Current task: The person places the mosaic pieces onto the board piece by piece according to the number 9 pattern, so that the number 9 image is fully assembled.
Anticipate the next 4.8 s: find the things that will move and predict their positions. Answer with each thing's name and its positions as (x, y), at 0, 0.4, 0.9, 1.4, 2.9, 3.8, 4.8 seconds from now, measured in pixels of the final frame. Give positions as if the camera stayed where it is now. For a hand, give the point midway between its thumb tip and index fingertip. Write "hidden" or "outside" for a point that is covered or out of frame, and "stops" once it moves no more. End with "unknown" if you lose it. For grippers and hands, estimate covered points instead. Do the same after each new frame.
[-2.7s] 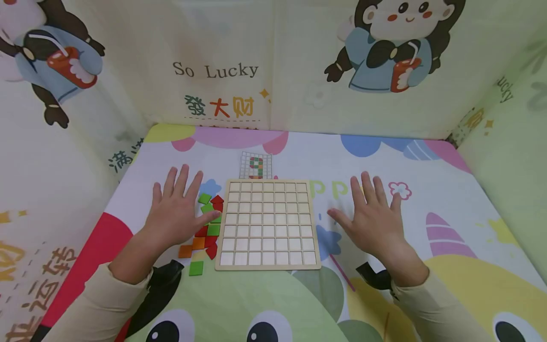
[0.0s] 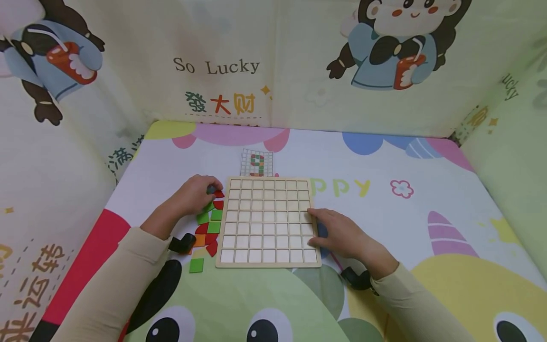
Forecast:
red quarter-circle mosaic piece: (219, 194) (218, 192) (218, 192) (219, 192) (219, 187) (243, 188) (257, 194)
left hand: (216, 194) (220, 193) (219, 192) (218, 192) (220, 187) (244, 189) (260, 193)

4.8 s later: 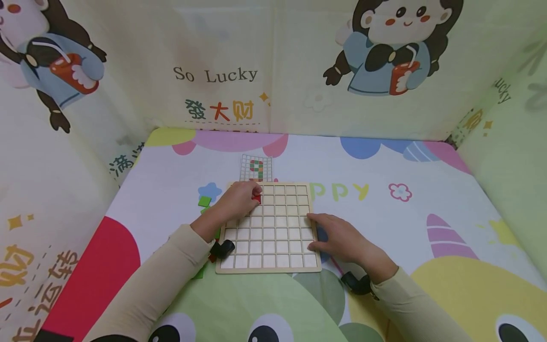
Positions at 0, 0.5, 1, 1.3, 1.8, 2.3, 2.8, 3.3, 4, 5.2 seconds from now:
left hand: (259, 197) (261, 197) (261, 198) (260, 198) (257, 197) (239, 195) (216, 194) (205, 198) (201, 200) (211, 196)

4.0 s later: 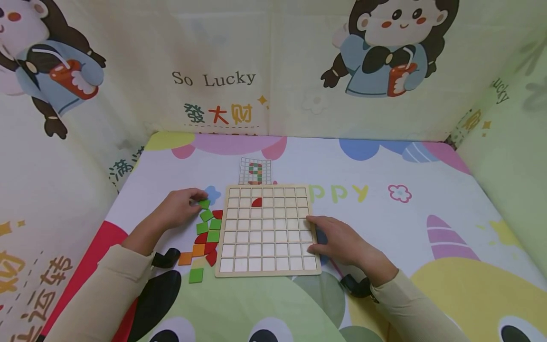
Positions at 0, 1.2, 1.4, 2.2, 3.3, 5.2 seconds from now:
green square mosaic piece: (204, 203) (212, 199) (216, 198) (241, 199) (266, 202) (268, 202)
left hand: (200, 203) (210, 199) (214, 199) (239, 200) (266, 203) (268, 202)

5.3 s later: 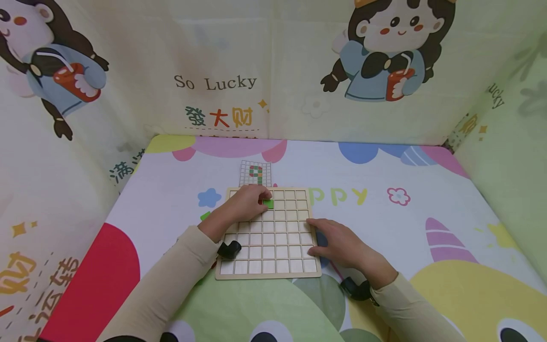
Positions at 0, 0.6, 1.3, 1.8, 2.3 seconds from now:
left hand: (268, 204) (257, 202) (232, 201) (222, 212) (219, 213)

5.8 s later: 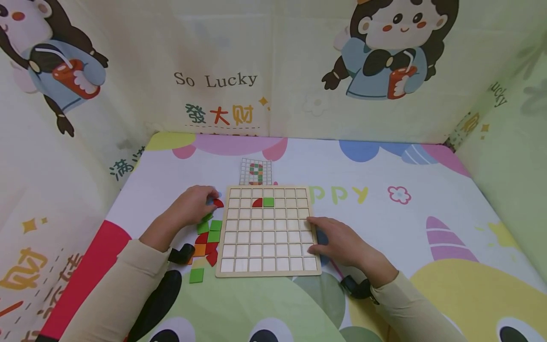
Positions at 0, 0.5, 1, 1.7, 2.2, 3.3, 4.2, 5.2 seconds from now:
red quarter-circle mosaic piece: (218, 203) (225, 199) (244, 198) (265, 200) (274, 202) (280, 203) stops
left hand: (215, 204) (222, 200) (242, 199) (263, 201) (273, 202) (278, 203) stops

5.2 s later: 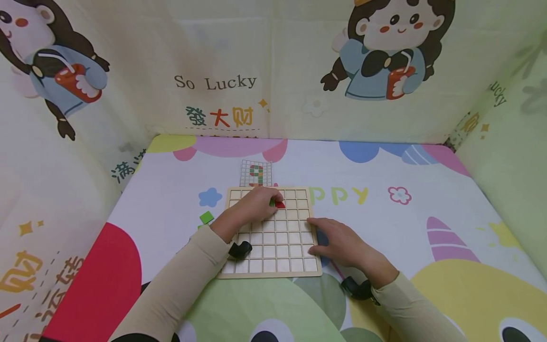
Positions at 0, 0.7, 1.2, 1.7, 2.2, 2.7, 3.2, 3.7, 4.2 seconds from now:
left hand: (279, 208) (275, 203) (260, 198) (238, 199) (215, 206) (206, 213) stops

